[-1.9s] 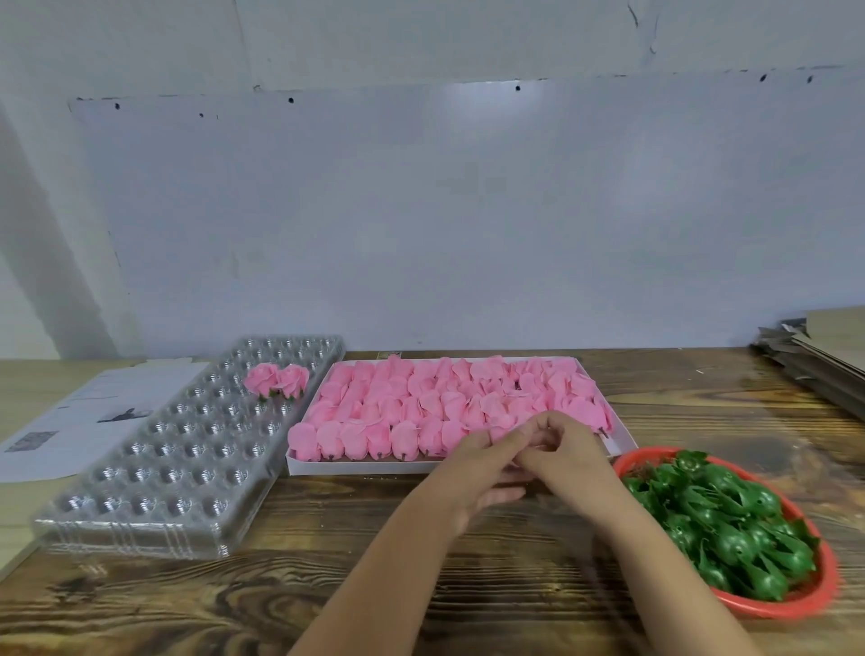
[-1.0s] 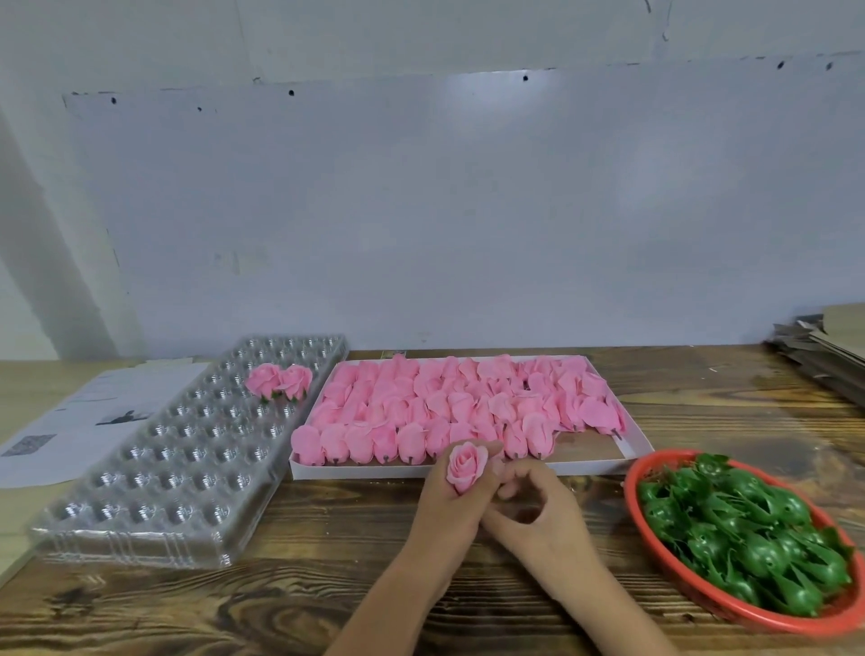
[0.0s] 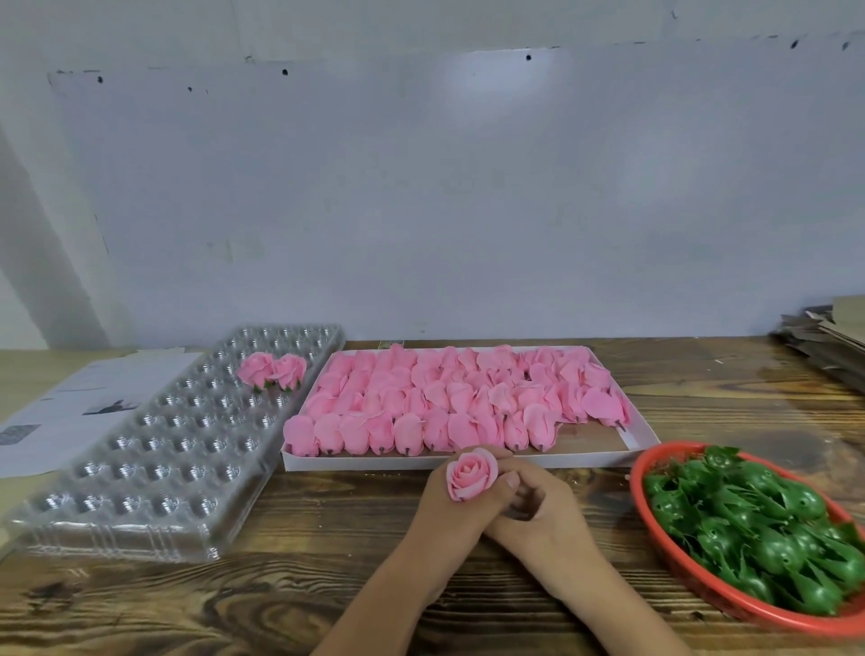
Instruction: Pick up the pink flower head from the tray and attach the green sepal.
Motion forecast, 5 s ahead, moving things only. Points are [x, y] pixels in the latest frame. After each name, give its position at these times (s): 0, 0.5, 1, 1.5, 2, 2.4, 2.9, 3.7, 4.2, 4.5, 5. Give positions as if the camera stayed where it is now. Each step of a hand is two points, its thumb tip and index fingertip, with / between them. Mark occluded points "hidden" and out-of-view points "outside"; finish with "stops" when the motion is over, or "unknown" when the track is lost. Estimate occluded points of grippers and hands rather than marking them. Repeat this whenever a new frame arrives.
pink rose head: [472, 475] [470, 476] [469, 473] [474, 477] [474, 482] [473, 484] [466, 475] [456, 476] [441, 470] [432, 468] [424, 465]
left hand: [512, 479]/[518, 462] [518, 484]/[521, 457] [528, 489]/[523, 464] [533, 479]/[526, 469] [529, 486]/[531, 477] [527, 482]/[537, 476] [520, 462]/[523, 453] [490, 442]/[507, 439] [462, 434]/[474, 434] [441, 427]/[454, 429] [428, 425]/[438, 440]
right hand: [470, 517]/[469, 469] [471, 523]/[460, 475] [470, 513]/[456, 477] [476, 515]/[456, 469] [479, 528]/[456, 486] [488, 536]/[456, 499] [476, 504]/[463, 479] [525, 480]/[523, 476] [695, 472]/[673, 460] stops

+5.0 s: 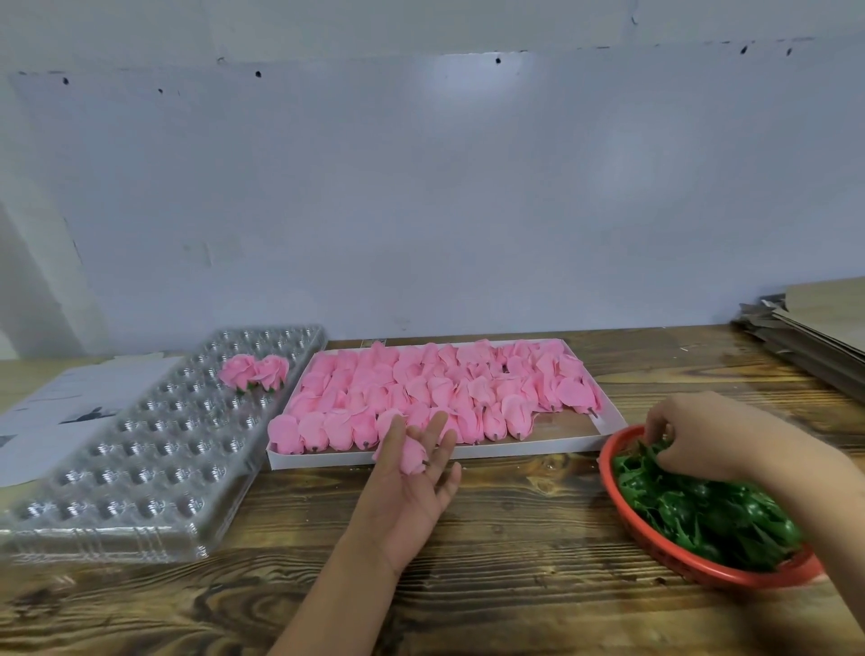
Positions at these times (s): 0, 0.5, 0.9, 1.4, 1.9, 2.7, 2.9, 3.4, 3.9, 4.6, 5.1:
pink rose head: [406, 454] [405, 455] [406, 455] [407, 457] [415, 457] [419, 457] [421, 458] [427, 461] stops
green plastic sepal: hidden [613, 398] [496, 488] [475, 470] [454, 470] [449, 471] [450, 470] [450, 472] [448, 472] [441, 466] [445, 464]
left hand: [409, 416]/[419, 431] [412, 418]/[420, 431] [411, 416]/[421, 425] [408, 418]/[418, 416] [409, 415]/[440, 406] [411, 415]/[444, 414] [416, 417]/[453, 417] [420, 416]/[455, 409] [431, 414]/[458, 414] [423, 423]/[473, 431] [424, 422]/[472, 429]
right hand: [657, 450]/[640, 443] [587, 400]/[602, 393] [479, 466]/[470, 471] [474, 464]/[457, 457] [458, 482]/[455, 458] [454, 479]/[451, 457] [457, 474]/[453, 455] [454, 473]/[453, 455] [454, 474]/[452, 455] [443, 489]/[443, 446] [437, 490]/[445, 442]

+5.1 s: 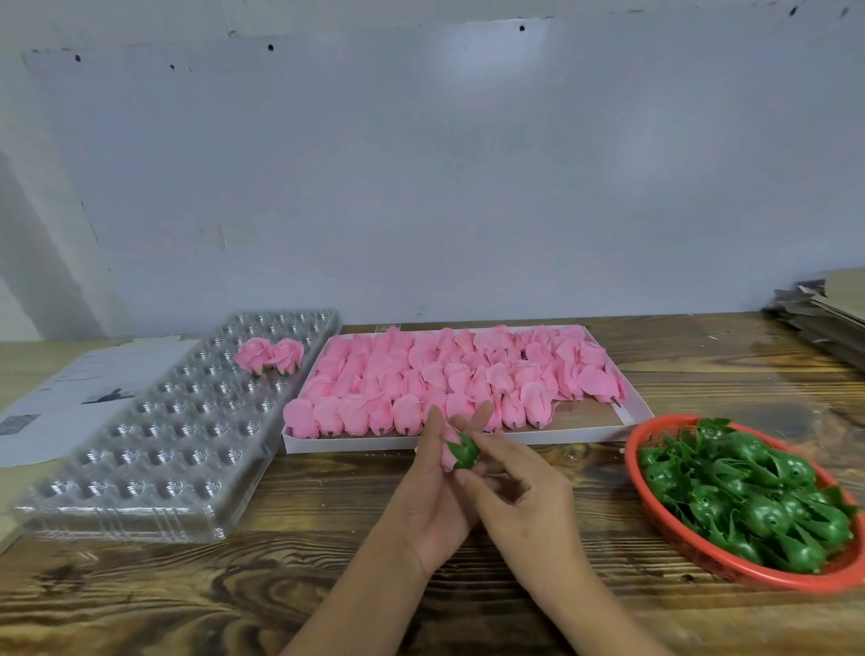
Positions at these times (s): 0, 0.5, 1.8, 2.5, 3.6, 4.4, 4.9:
pink rose head: [447, 449] [451, 452] [484, 446] stops
green plastic sepal: [464, 452] [464, 453] [513, 442] [507, 443] [504, 448] hidden hidden
left hand: [442, 409]/[491, 416] [445, 410]/[495, 420] [495, 444]/[482, 410] [489, 456]/[476, 424] [488, 448]/[469, 412] [509, 468]/[501, 432] [513, 475]/[486, 416]
right hand: [455, 478]/[466, 429] [456, 478]/[462, 427] [499, 448]/[496, 421] [503, 450]/[498, 423] [512, 463]/[503, 448] [501, 462]/[471, 458] [482, 486]/[478, 430]

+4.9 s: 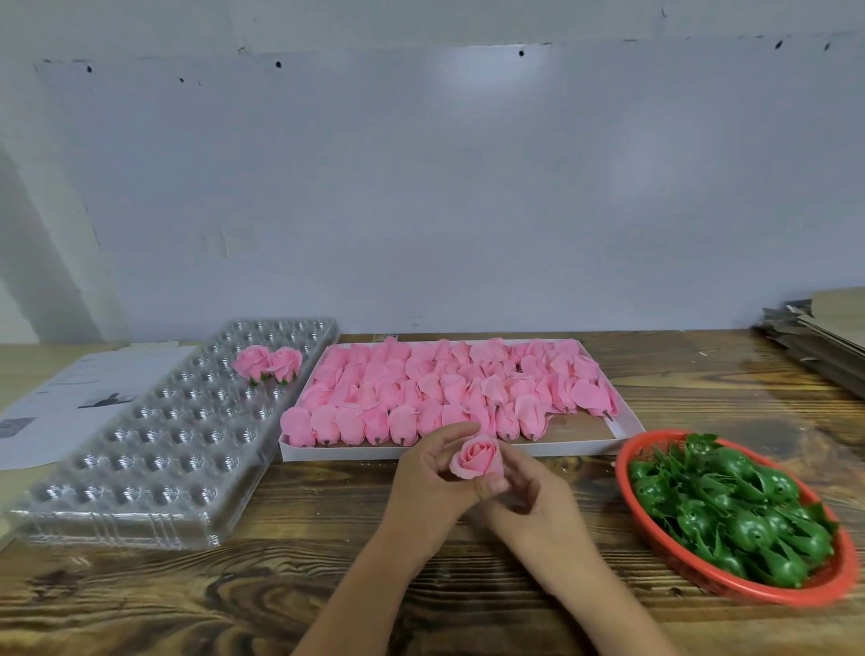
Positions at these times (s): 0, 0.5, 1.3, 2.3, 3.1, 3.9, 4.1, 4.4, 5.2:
pink rose head: [477, 459] [483, 467] [476, 475] [481, 477] [474, 476] [482, 456] [483, 457] [481, 458] [463, 478]
left hand: [506, 487]/[481, 428] [512, 471]/[493, 418] [519, 477]/[510, 441] [522, 490]/[515, 452] [517, 486]/[510, 454] [503, 477]/[486, 415] [507, 479]/[490, 414] [507, 479]/[488, 410] [505, 456]/[505, 455]
right hand: [476, 497]/[473, 442] [472, 493]/[465, 473] [467, 508]/[449, 481] [474, 508]/[462, 474] [471, 513]/[467, 475] [477, 494]/[460, 463] [477, 488]/[465, 459] [480, 484]/[471, 453] [462, 510]/[449, 474]

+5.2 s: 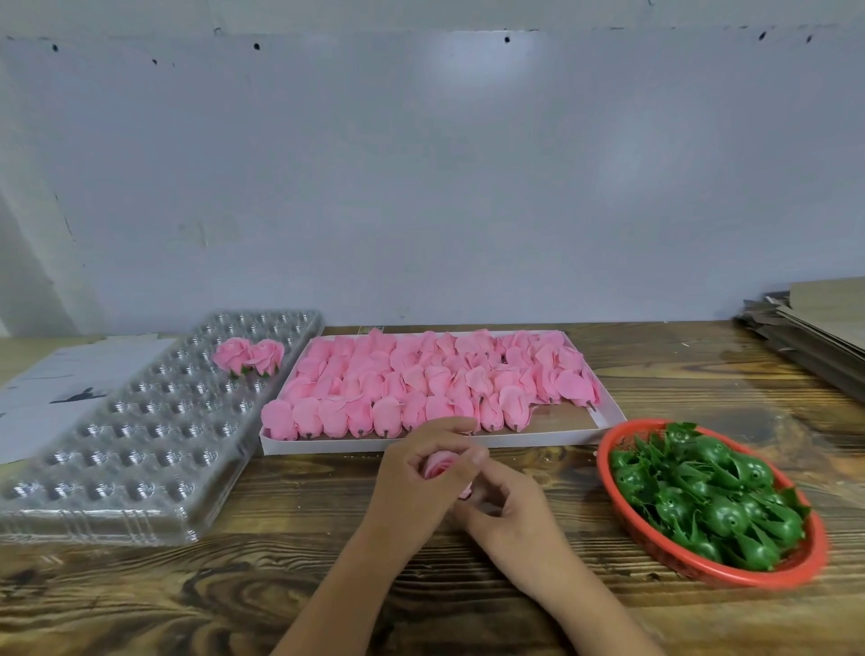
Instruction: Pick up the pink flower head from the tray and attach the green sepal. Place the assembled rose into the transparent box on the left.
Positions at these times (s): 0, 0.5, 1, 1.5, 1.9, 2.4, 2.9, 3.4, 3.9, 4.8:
pink rose head: [445, 469] [454, 475] [469, 455] [411, 420] [242, 362] [256, 366] [254, 374] stops
left hand: [486, 446]/[487, 446] [502, 479]/[499, 449] [498, 487]/[467, 414] [436, 443]/[410, 387] [266, 377]/[241, 347] [271, 372]/[246, 354] [267, 385]/[242, 361] [265, 384]/[243, 361] [315, 376]/[293, 351] [411, 439]/[402, 443]
right hand: [445, 502]/[431, 465] [451, 502]/[433, 475] [463, 491]/[463, 455] [441, 500]/[467, 459] [451, 488]/[473, 451] [461, 490]/[470, 453] [461, 489]/[472, 452] [464, 487]/[472, 450] [463, 485]/[469, 450] [511, 478]/[507, 463]

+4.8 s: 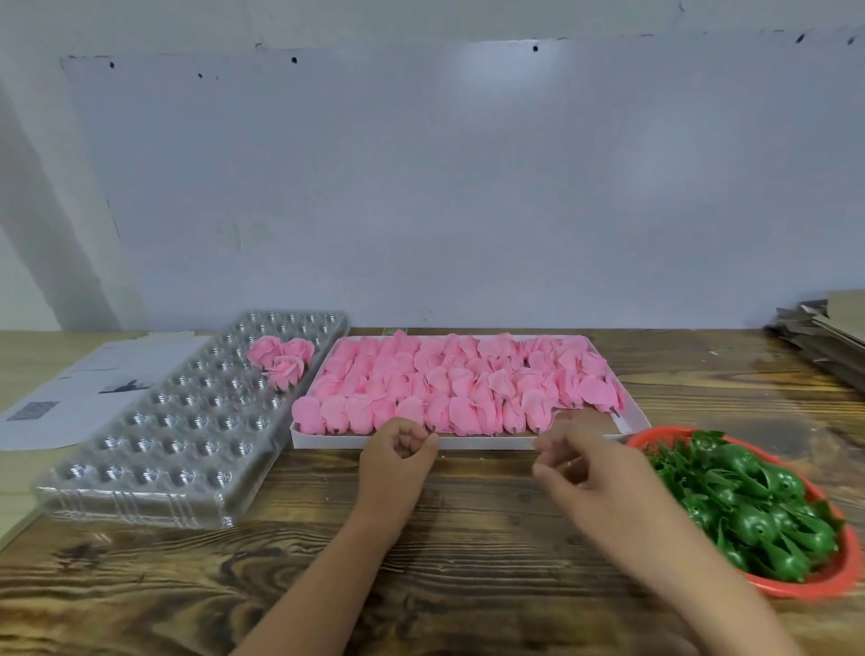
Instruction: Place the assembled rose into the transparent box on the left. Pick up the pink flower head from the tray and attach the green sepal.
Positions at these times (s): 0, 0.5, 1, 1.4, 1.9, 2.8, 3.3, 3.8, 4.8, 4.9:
pink rose head: [537, 408] [537, 408] [539, 412] [538, 413] [523, 394] [475, 446] [471, 444] [470, 444] [466, 450] [465, 452]
left hand: [435, 438]/[427, 441] [436, 439]/[430, 441] [432, 436]/[425, 438] [431, 436]/[424, 439] [442, 434]/[438, 435] [475, 457]/[487, 450] [472, 450]/[482, 442] [471, 454]/[481, 444] [479, 475]/[472, 456] [477, 478]/[464, 465]
right hand: [534, 478]/[531, 464] [542, 394]/[554, 393] [535, 409]/[558, 401] [535, 413]/[551, 408] [517, 401]/[542, 404] [469, 472]/[490, 451] [472, 471]/[478, 447] [475, 471]/[478, 440] [466, 479]/[453, 449] [459, 489]/[449, 454]

